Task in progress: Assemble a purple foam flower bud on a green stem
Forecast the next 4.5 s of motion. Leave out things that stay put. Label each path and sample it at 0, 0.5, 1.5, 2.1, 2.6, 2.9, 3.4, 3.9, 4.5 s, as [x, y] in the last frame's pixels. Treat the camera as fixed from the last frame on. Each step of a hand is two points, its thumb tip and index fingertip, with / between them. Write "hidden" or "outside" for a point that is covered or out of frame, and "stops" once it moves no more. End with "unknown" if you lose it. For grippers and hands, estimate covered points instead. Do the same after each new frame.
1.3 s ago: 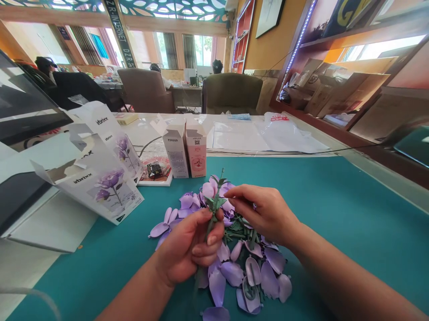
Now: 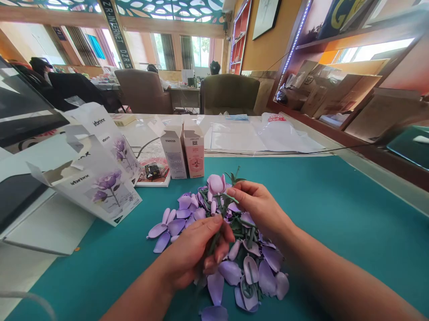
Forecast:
purple rose bud on a long green stem: [217, 234] [220, 230] hidden outside [67, 307] [59, 311] [54, 304] [54, 301] outside
left hand: [226, 213]/[230, 238] [230, 217]/[230, 248] [154, 309]/[178, 299] [153, 277]/[169, 266] [108, 271]/[121, 271] [94, 282]/[103, 284] [85, 275]/[97, 267] [84, 271]/[95, 265] [54, 270]/[70, 261]

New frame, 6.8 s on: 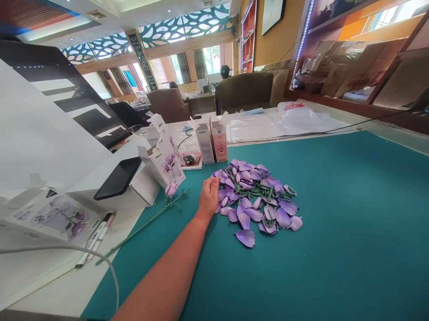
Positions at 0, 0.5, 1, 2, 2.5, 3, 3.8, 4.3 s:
left hand: [215, 179]/[221, 181] [210, 177]/[217, 180] [211, 176]/[218, 179] [218, 186]/[223, 186] [225, 189]/[227, 189] [222, 183]/[223, 185] [248, 210]/[252, 213] [247, 204]/[250, 210]

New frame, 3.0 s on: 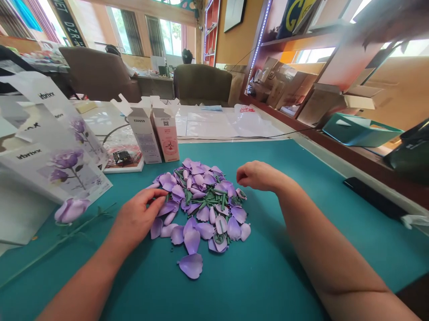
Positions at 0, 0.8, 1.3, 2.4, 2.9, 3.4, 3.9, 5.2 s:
small purple ring connector: hidden hidden hidden [176, 163] [166, 189] [137, 186] [153, 189] [161, 192]
left hand: [164, 197]/[167, 198] [197, 231]/[202, 232] [195, 224]/[199, 229] [168, 196]/[173, 197] [165, 192]/[170, 190] [132, 184]/[141, 180] [150, 187]/[159, 184] [165, 190]/[167, 186]
right hand: [244, 182]/[238, 186] [204, 177]/[194, 175] [179, 166]/[177, 169] [173, 164]/[173, 162] [175, 190]/[169, 190] [212, 199]/[203, 201] [212, 188]/[201, 187] [233, 181]/[224, 183]

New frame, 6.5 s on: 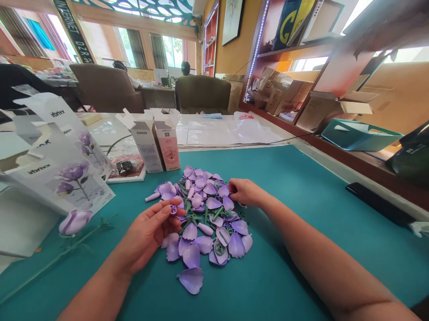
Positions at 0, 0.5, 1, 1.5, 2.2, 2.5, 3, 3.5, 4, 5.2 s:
small purple ring connector: [173, 210] [180, 215] [181, 216] [176, 209] [181, 213] [183, 210] [179, 213] stops
small purple bud base: [231, 188] [206, 202] [189, 212] [179, 208] [183, 213] [185, 210] [181, 214] stops
left hand: [177, 207]/[180, 202] [183, 212]/[185, 207] [186, 217]/[183, 214] [177, 209]/[175, 209] [181, 215]/[180, 215] [185, 218]/[181, 215] [185, 216]/[183, 206] [181, 217]/[184, 210] [184, 221]/[185, 210] [184, 219]/[188, 211]
right hand: [234, 197]/[231, 195] [208, 204]/[209, 201] [192, 211]/[190, 211] [184, 210]/[171, 207] [183, 218]/[181, 209] [189, 211]/[185, 207] [188, 213]/[188, 216] [188, 215]/[187, 219] [187, 214]/[188, 218] [189, 214]/[188, 222]

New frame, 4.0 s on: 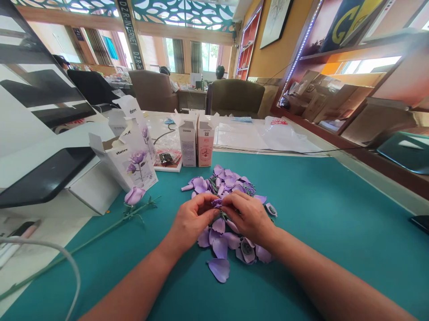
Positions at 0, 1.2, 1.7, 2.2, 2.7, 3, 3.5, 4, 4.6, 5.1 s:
narrow lilac petal: [233, 226] [233, 226] [233, 226] [233, 226] [233, 226] [233, 226] [233, 226] [233, 226] [233, 226] [230, 214]
left hand: [222, 211]/[221, 202] [222, 210]/[224, 204] [221, 209]/[224, 203] [221, 210]/[225, 204] [219, 209]/[223, 205] [223, 207]/[221, 202] [224, 206]/[221, 204] [222, 208]/[221, 209] [215, 199]/[212, 201] [215, 200]/[216, 198]
right hand: [223, 206]/[222, 210] [227, 206]/[225, 213] [227, 208]/[225, 214] [225, 208]/[225, 215] [225, 207]/[227, 214] [224, 204]/[224, 208] [224, 208]/[216, 202] [218, 211]/[221, 209] [238, 214]/[235, 216] [233, 215]/[228, 214]

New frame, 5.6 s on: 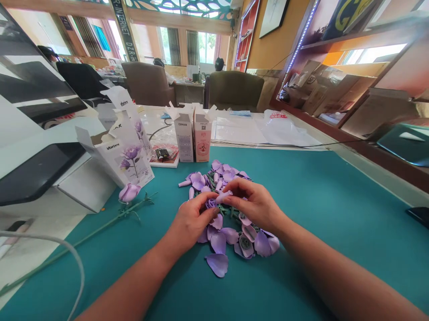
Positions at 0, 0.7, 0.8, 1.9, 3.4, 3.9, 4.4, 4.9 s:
small purple ring connector: [210, 203] [212, 206] [212, 206] [211, 206] [178, 181] [179, 181] [194, 188] [207, 195]
small purple bud base: [210, 204] [212, 207] [212, 207] [211, 207] [178, 183] [180, 183] [194, 190] [207, 197]
narrow lilac petal: [223, 196] [221, 202] [221, 202] [221, 201] [179, 170] [180, 172] [198, 184] [209, 188]
narrow purple petal: hidden hidden hidden hidden hidden [186, 222] [222, 195] [219, 195]
left hand: [219, 208]/[222, 199] [219, 211]/[223, 199] [219, 212]/[224, 200] [220, 208]/[223, 202] [188, 177]/[184, 174] [188, 178]/[185, 175] [207, 191]/[203, 181] [212, 195]/[213, 187]
right hand: [222, 198]/[224, 197] [221, 203]/[220, 204] [221, 203]/[217, 204] [221, 203]/[219, 199] [204, 229]/[209, 233] [187, 225]/[192, 228] [219, 198]/[221, 203] [222, 195]/[217, 200]

